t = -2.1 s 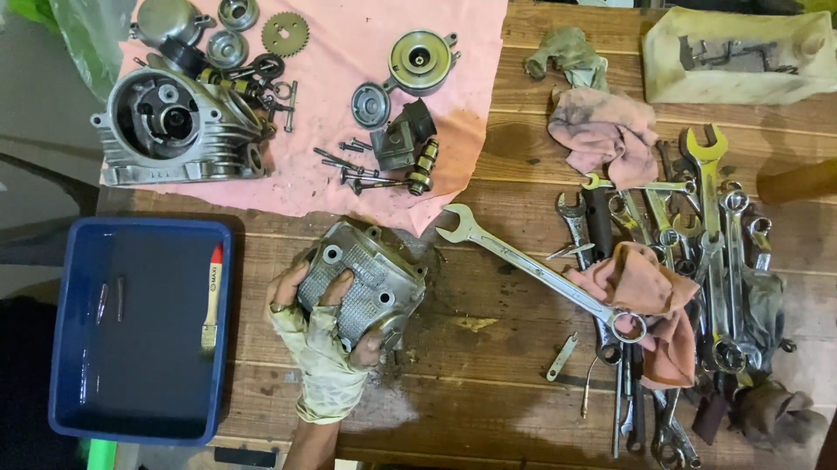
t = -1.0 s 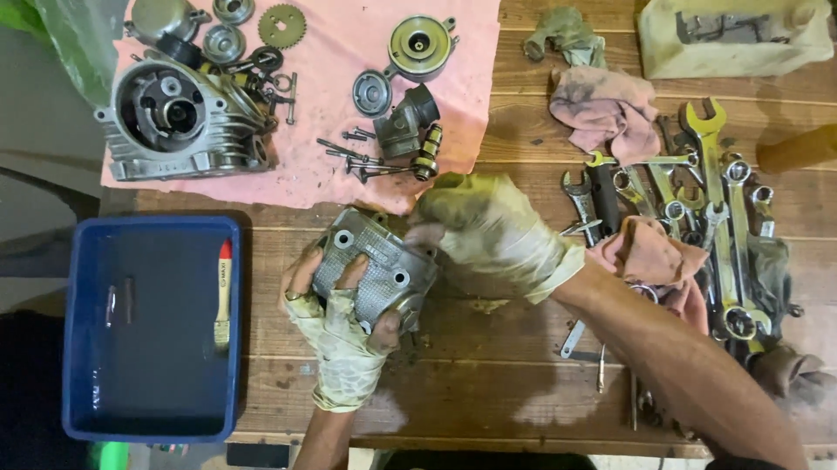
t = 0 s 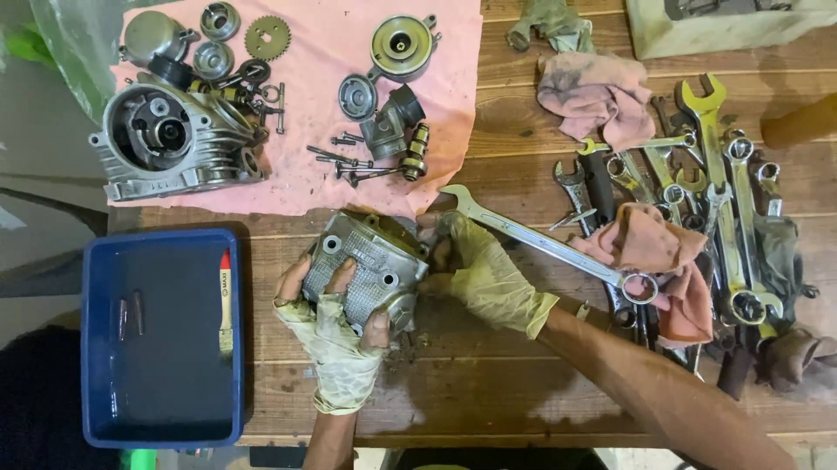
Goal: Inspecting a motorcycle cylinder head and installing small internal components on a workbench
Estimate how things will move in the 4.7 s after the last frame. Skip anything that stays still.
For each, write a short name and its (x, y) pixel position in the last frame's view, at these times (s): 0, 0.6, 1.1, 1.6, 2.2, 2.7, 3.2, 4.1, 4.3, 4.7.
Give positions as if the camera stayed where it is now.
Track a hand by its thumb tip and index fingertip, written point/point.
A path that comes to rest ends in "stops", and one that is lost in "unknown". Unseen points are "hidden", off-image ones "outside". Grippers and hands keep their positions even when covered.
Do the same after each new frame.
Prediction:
left hand: (381, 313)/(353, 267) (368, 319)/(338, 268) (325, 280)/(312, 260) (338, 276)/(320, 267) (342, 271)/(320, 230) (319, 276)/(309, 251) (304, 280)/(284, 239) (356, 303)/(303, 236) (364, 329)/(306, 241) (393, 341)/(302, 258)
right hand: (416, 288)/(422, 238) (353, 286)/(365, 191) (349, 275)/(369, 172) (346, 335)/(375, 167) (353, 340)/(384, 214) (347, 332)/(382, 187) (315, 284)/(314, 155) (379, 321)/(382, 189) (375, 358)/(401, 239) (434, 306)/(431, 202)

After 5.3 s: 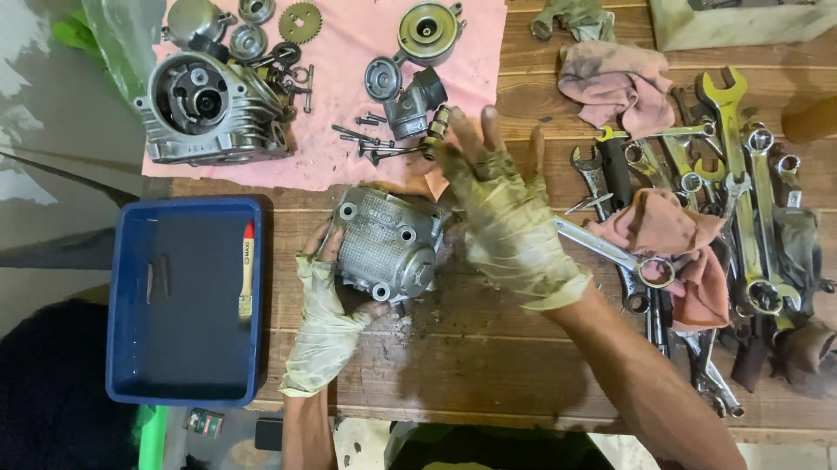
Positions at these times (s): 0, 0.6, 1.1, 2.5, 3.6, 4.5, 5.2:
cylinder head with textured top: (388, 245) (381, 244) (381, 245) (371, 248) (382, 241) (379, 247) (385, 248)
left hand: (395, 303)/(339, 229) (400, 304)/(320, 234) (406, 299)/(325, 226) (335, 276)/(324, 243) (368, 293)/(317, 233) (368, 287)/(317, 239) (333, 288)/(321, 259)
right hand: (449, 247)/(432, 145) (409, 290)/(391, 160) (444, 224)/(440, 137) (347, 286)/(270, 199) (426, 333)/(368, 306) (456, 301)/(449, 245) (466, 233)/(452, 179)

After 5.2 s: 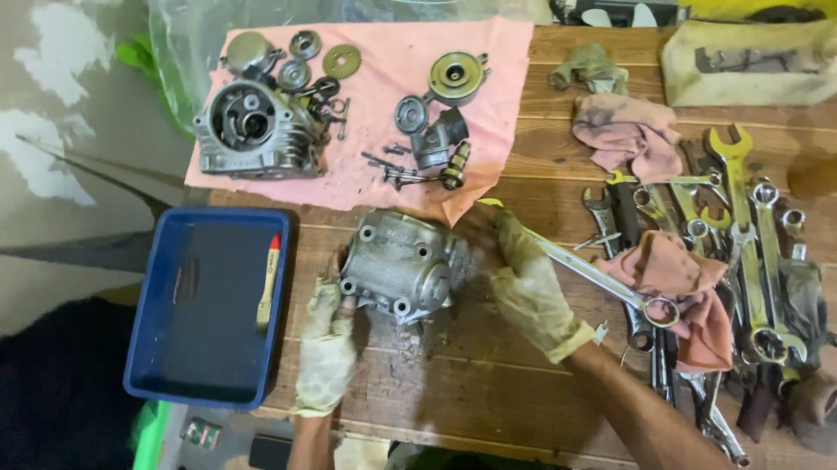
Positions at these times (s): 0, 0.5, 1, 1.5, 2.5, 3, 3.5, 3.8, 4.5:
cylinder head with textured top: (400, 266) (406, 258) (404, 267) (397, 284) (407, 271) (427, 265) stops
left hand: (348, 301)/(339, 272) (353, 233)/(344, 192) (349, 202)/(396, 202) (354, 323)/(345, 286) (385, 393)/(347, 368) (400, 259)/(388, 228) (401, 254)/(391, 222) (398, 254)/(397, 223) (398, 321)/(381, 248)
right hand: (478, 257)/(468, 206) (462, 252)/(478, 208) (447, 287)/(470, 238) (457, 249)/(422, 171) (434, 192)/(406, 163) (484, 328)/(458, 291) (491, 347)/(445, 300) (456, 352)/(439, 322) (434, 327)/(404, 306)

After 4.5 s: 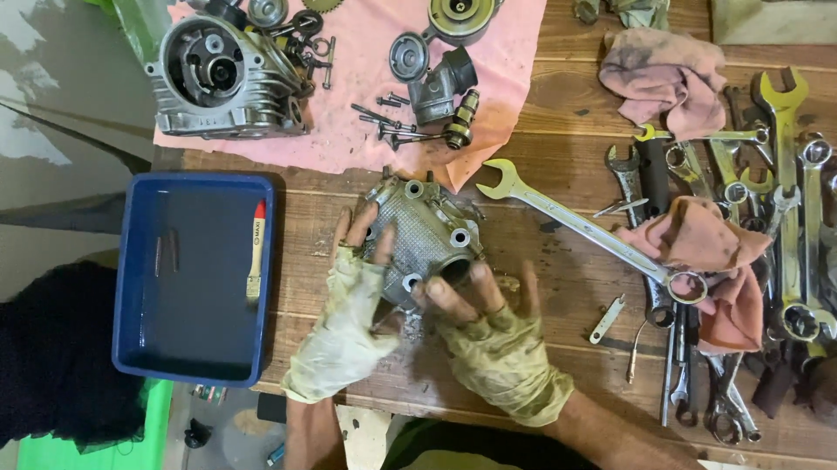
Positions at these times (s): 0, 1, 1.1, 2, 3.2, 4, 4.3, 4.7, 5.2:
cylinder head with textured top: (424, 239) (418, 243) (418, 242) (412, 233) (418, 239) (432, 234) (444, 226) (441, 225) (432, 230)
left hand: (399, 300)/(378, 223) (428, 307)/(383, 229) (432, 299)/(382, 229) (416, 285)/(359, 219) (373, 260)/(359, 219) (414, 272)/(376, 227) (409, 279)/(369, 233) (409, 281)/(371, 232) (412, 278)/(376, 233)
right hand: (439, 307)/(406, 290) (451, 348)/(449, 288) (487, 317)/(475, 256) (471, 246)/(459, 247) (490, 315)/(467, 259) (584, 263)/(543, 181) (494, 265)/(518, 181) (482, 254)/(459, 210) (515, 269)/(497, 228)

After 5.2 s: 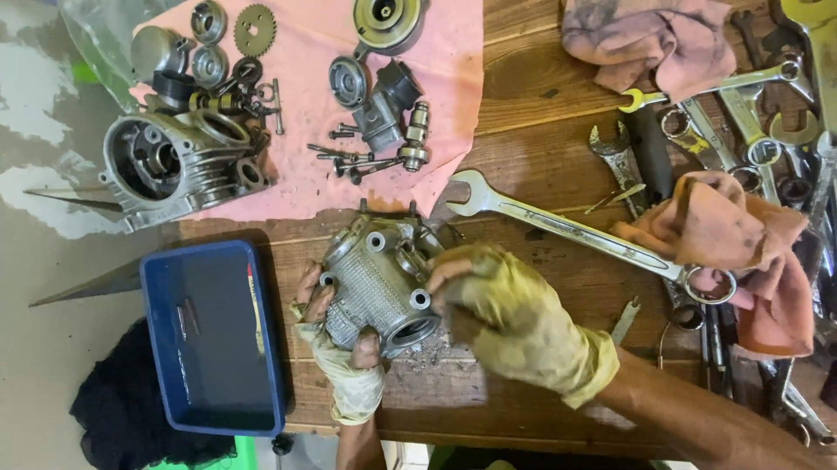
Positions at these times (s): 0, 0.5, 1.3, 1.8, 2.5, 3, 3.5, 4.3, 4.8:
cylinder head with textured top: (379, 283) (379, 290) (353, 305) stops
round metal valve cap: (348, 81) (348, 81) (348, 81) (335, 60) (312, 25) outside (629, 73) (685, 95) (670, 79)
left hand: (369, 338)/(332, 291) (400, 354)/(335, 304) (327, 305)/(262, 250) (370, 51)/(338, 53) (316, 8)/(315, 37) unknown
right hand: (469, 315)/(442, 273) (456, 357)/(426, 317) (545, 287)/(532, 229) (700, 204)/(722, 130) outside outside outside unknown

